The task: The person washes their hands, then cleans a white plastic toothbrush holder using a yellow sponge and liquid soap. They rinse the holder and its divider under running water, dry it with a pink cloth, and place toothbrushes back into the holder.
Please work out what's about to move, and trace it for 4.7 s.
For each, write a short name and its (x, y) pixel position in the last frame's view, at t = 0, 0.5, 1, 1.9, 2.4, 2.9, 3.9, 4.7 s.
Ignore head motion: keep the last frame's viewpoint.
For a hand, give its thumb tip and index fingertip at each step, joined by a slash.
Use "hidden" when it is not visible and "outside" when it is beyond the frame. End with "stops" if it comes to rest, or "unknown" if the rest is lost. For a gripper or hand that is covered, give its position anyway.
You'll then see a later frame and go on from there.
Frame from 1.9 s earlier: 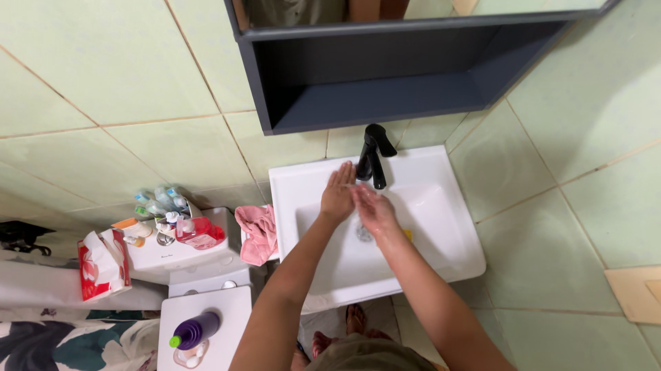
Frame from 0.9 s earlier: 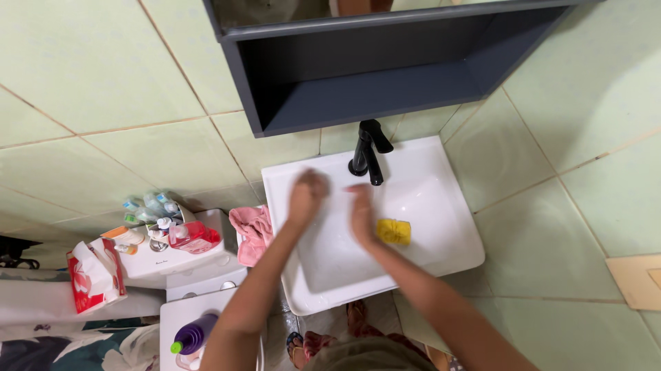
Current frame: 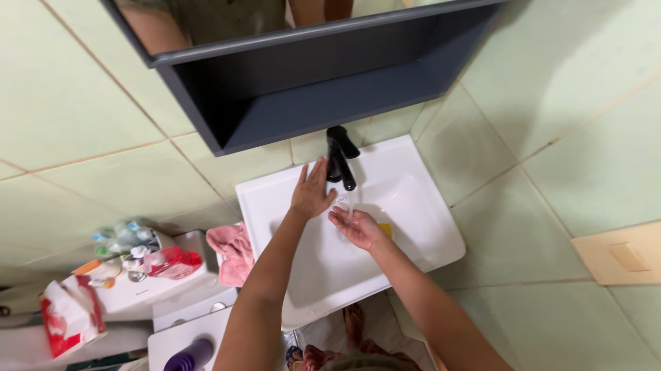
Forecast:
left hand: (334, 190)/(324, 160) (358, 209)/(346, 183) (422, 164)/(422, 147) (308, 234)/(307, 209) (365, 187)/(361, 197) (357, 224)/(356, 216) (192, 241)/(193, 230) (138, 261)/(129, 258)
right hand: (351, 211)/(338, 212) (399, 137)/(395, 129) (437, 204)/(428, 197) (331, 221)/(328, 221) (361, 184)/(350, 158) (359, 206)/(348, 211) (207, 248)/(205, 247) (153, 264)/(137, 255)

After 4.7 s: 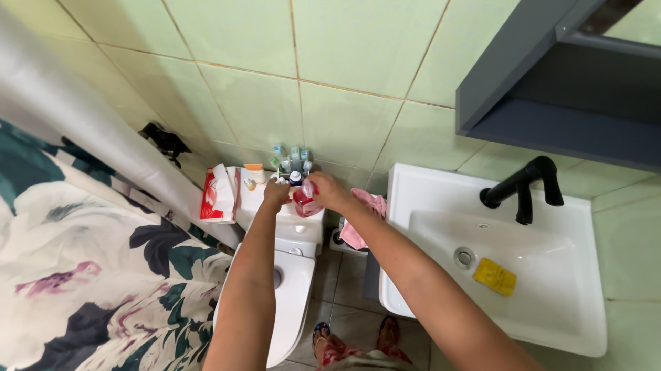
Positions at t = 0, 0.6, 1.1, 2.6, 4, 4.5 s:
white plastic toothbrush holder: (292, 180) (290, 181) (269, 168) (515, 281) (493, 266) (505, 264)
bunch of toothbrushes: (292, 160) (292, 160) (270, 137) (605, 282) (575, 226) (606, 236)
pair of toothpaste tubes: (294, 178) (291, 178) (268, 165) (525, 280) (502, 265) (517, 263)
left hand: (288, 184)/(280, 178) (287, 178)/(286, 176) (261, 164)/(264, 166) (524, 317)/(530, 262) (508, 300)/(504, 247) (515, 296)/(512, 245)
right hand: (313, 194)/(308, 181) (316, 195)/(310, 180) (317, 188)/(326, 154) (580, 285)/(584, 275) (545, 243)/(585, 206) (563, 268)/(591, 248)

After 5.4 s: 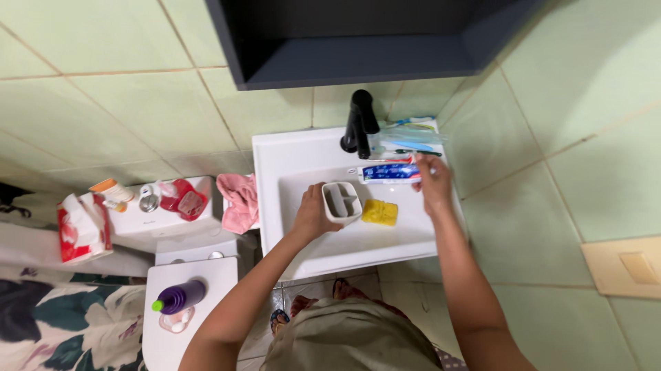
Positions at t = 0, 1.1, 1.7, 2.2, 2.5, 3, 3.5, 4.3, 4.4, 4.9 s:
white plastic toothbrush holder: (341, 202) (330, 201) (376, 201) (372, 197) (376, 192) (369, 191) (346, 204) (340, 213) stops
gray plastic divider: (343, 201) (336, 198) (386, 196) (389, 191) (393, 189) (400, 186) (406, 184) (336, 200) (335, 201) (306, 197)
pair of toothpaste tubes: (389, 170) (290, 146) stops
left hand: (341, 228)/(326, 185) (329, 225)/(324, 180) (367, 226)/(374, 178) (365, 222)/(369, 177) (366, 215)/(354, 167) (363, 187)/(342, 172) (340, 194)/(323, 187) (333, 200)/(329, 176) (342, 220)/(333, 174) (310, 195)/(304, 181)
right hand: (417, 159)/(414, 162) (335, 200)/(341, 193) (383, 195)/(382, 193) (384, 192)/(380, 193) (398, 190)/(390, 182) (393, 180)/(386, 176) (428, 171)/(422, 171) (347, 179)/(352, 184) (339, 175)/(345, 182) (373, 225)/(371, 199)

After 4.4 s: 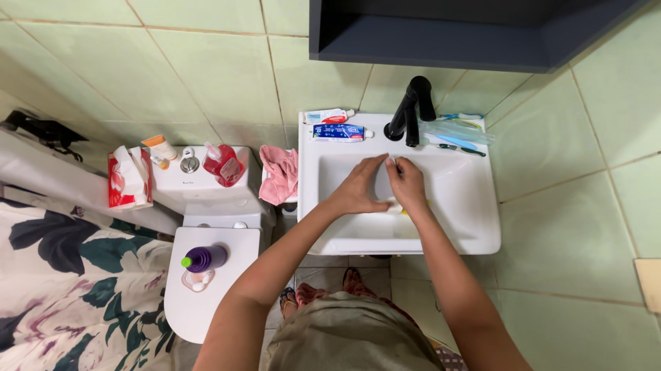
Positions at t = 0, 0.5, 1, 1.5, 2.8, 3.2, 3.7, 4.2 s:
yellow sponge: (403, 211) (411, 205) (419, 178) (393, 169) (415, 174) (408, 181) (295, 213) (312, 232)
gray plastic divider: (384, 182) (351, 179) (342, 196) (327, 194) stops
purple bottle with green cap: (205, 258) (205, 258) (205, 258) (205, 258) (205, 258) (204, 257) (231, 254) (238, 262)
left hand: (386, 204)/(385, 156) (352, 176)/(347, 163) (348, 187)/(334, 167) (348, 179)/(347, 169) (292, 183)/(289, 180) (198, 247)/(189, 253) (244, 265)/(201, 272) (247, 271)/(211, 260)
right hand: (387, 160)/(390, 168) (407, 217)/(408, 192) (415, 178)/(422, 167) (394, 175)/(386, 159) (418, 163)/(423, 161) (414, 179)/(415, 173) (309, 210)/(302, 188) (321, 236)/(310, 210)

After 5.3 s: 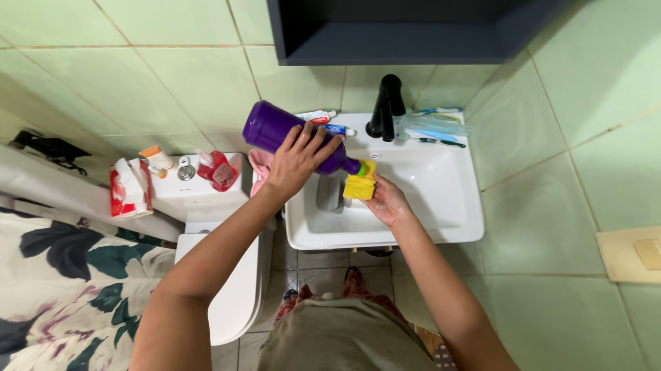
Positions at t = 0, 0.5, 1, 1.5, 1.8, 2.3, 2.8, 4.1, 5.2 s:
yellow sponge: (359, 187) (386, 187) (401, 158) (429, 177) (455, 188) (412, 206) (393, 206) (397, 207) hidden
white plastic toothbrush holder: (352, 202) (352, 202) (352, 202) (352, 202) (352, 202) (352, 202) (410, 164) (452, 177) (430, 185)
purple bottle with green cap: (299, 139) (333, 150) (263, 170) (232, 226) (211, 249) (225, 239) stops
left hand: (314, 153)/(338, 133) (345, 165)/(359, 131) (284, 186)/(242, 151) (249, 231)/(218, 221) (226, 250)/(191, 252) (239, 214)/(222, 223) (369, 155)/(396, 166) (405, 160)/(404, 166) (399, 167)/(404, 174)
right hand: (377, 172)/(363, 174) (395, 174)/(383, 169) (391, 158)/(399, 156) (425, 179)/(417, 176) (448, 183)/(452, 181) (399, 196)/(405, 198) (386, 209)/(394, 195) (400, 202)/(397, 196) (398, 198)/(393, 191)

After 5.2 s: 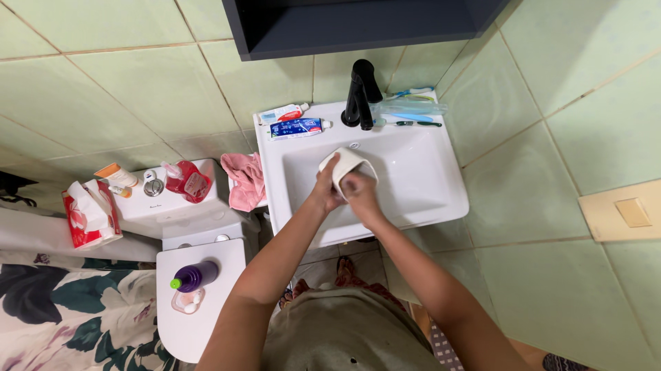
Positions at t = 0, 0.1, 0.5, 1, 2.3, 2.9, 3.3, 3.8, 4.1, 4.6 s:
yellow sponge: hidden hidden hidden hidden (351, 150) (344, 165) (346, 161) (353, 160) (365, 178) hidden
white plastic toothbrush holder: (348, 172) (352, 172) (348, 171) (348, 161) (334, 171) (339, 176) (343, 179) (341, 178) (334, 168) (343, 166)
left hand: (337, 154)/(345, 160) (341, 155)/(346, 160) (350, 160)/(321, 158) (336, 148)/(338, 153) (342, 166)/(333, 158) (352, 194)/(342, 154) (350, 204)/(343, 162) (347, 203)/(340, 156) (330, 164)/(319, 142) (316, 152)/(329, 145)
right hand: (345, 185)/(339, 179) (341, 185)/(337, 177) (329, 181)/(333, 168) (341, 168)/(343, 158) (351, 159)/(353, 135) (353, 174)/(336, 156) (355, 170)/(340, 155) (359, 169)/(352, 149) (370, 175)/(363, 162) (372, 161)/(356, 157)

